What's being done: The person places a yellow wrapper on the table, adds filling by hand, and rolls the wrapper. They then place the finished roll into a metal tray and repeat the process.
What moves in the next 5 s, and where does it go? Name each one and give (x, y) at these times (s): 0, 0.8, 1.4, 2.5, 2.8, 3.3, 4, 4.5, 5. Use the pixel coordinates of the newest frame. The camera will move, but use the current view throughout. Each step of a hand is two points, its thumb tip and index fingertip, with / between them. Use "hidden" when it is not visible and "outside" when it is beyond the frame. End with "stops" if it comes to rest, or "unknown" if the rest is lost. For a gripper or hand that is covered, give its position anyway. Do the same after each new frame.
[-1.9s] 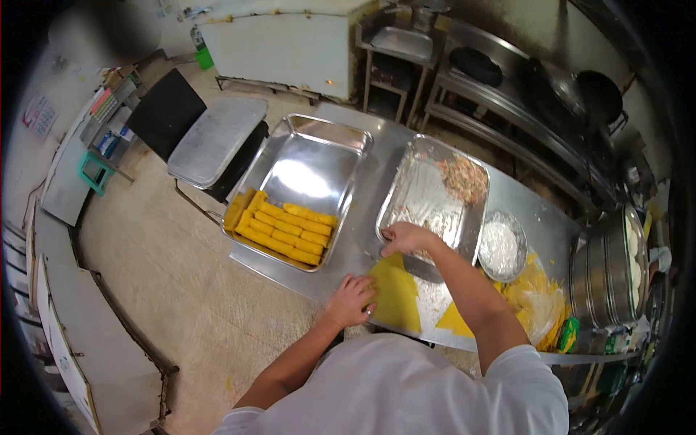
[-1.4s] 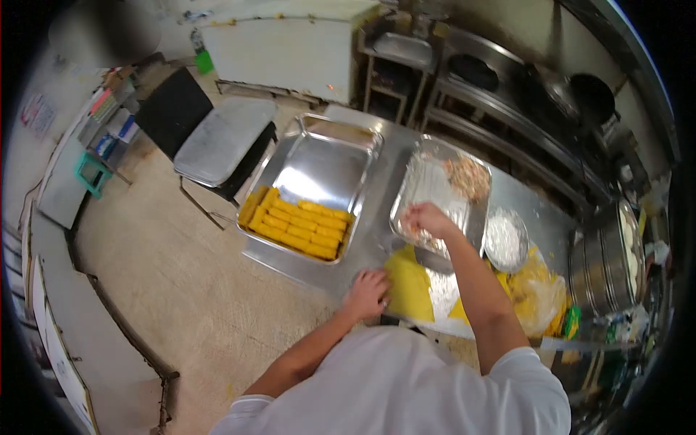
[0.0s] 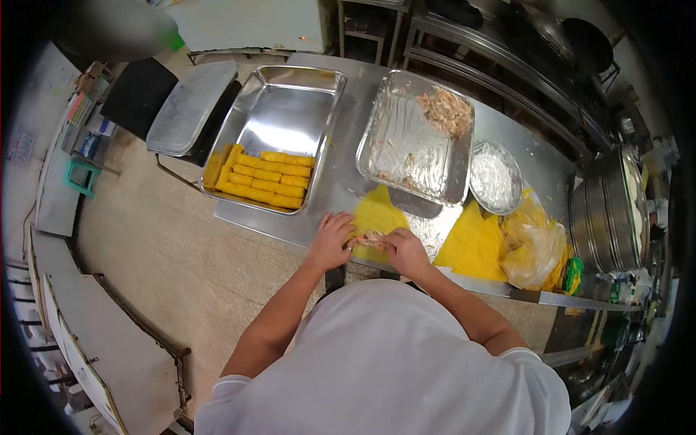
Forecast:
yellow spring roll wrapper: (380, 225) (380, 225) (380, 225) (376, 231) (374, 232) (373, 239) (370, 225) (377, 227) (369, 229)
left hand: (352, 242)/(355, 229) (352, 240)/(354, 228) (351, 241)/(354, 229) (346, 243)/(341, 242) (346, 250)/(342, 253) (343, 250)/(340, 249) (351, 250)/(346, 251) (370, 260)/(373, 240) (362, 259)/(368, 232)
right hand: (387, 246)/(385, 243) (381, 171)/(380, 167) (370, 232)/(366, 231) (405, 248)/(413, 248) (403, 248)/(407, 249) (396, 241)/(401, 244) (403, 243)/(406, 244) (390, 252)/(392, 248) (379, 257)/(374, 247)

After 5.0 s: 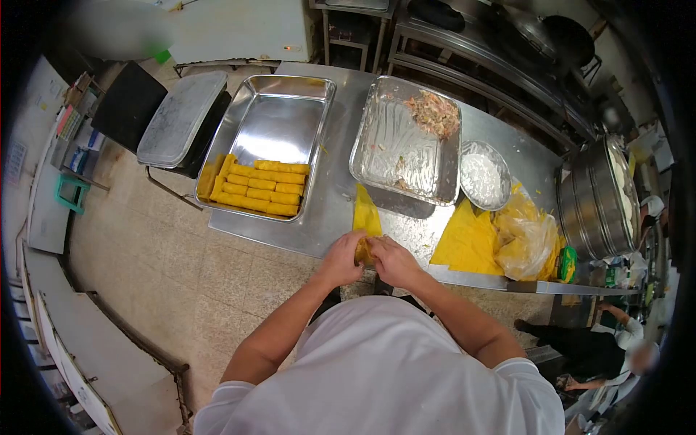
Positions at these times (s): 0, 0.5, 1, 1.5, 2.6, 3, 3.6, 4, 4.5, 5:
yellow spring roll wrapper: (367, 231) (368, 239) (368, 235) (366, 232) (369, 227) (375, 232) (383, 237) stops
left hand: (361, 262)/(365, 234) (356, 270)/(369, 244) (358, 255)/(361, 245) (362, 252)/(365, 239) (362, 243)/(365, 230) (369, 247)/(373, 234) (377, 253)/(381, 239) stops
right hand: (378, 259)/(372, 249) (389, 266)/(380, 248) (375, 264)/(370, 250) (374, 256)/(370, 244) (452, 203)/(461, 188) (485, 193)/(484, 180) (478, 186)/(468, 177) (412, 239)/(394, 223) (403, 233)/(384, 217) (465, 195)/(462, 174)

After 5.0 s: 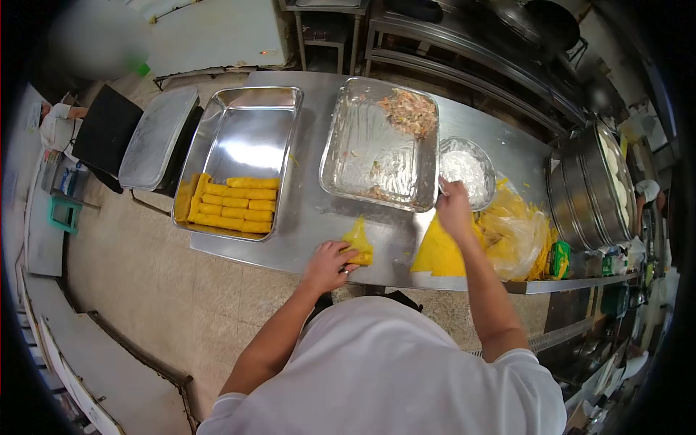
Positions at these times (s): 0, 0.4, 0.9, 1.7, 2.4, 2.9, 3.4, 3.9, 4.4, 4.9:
yellow spring roll wrapper: (358, 250) (357, 249) (357, 250) (356, 252) (355, 242) (353, 228) (361, 217) (350, 218) (276, 225) (233, 156)
left hand: (356, 267)/(356, 252) (356, 267)/(357, 252) (355, 267)/(356, 253) (353, 266)/(354, 252) (351, 253)/(352, 242) (351, 234)/(352, 221) (354, 221)/(354, 206) (320, 247)/(316, 234) (258, 259)/(255, 251) (250, 247)/(248, 247)
right hand: (444, 199)/(439, 177) (447, 183)/(437, 171) (393, 244)/(368, 235) (366, 268)/(361, 255) (363, 255)/(362, 241) (363, 240)/(363, 223) (368, 230)/(371, 206) (355, 226)/(350, 211) (271, 227)/(268, 221) (230, 164)/(231, 155)

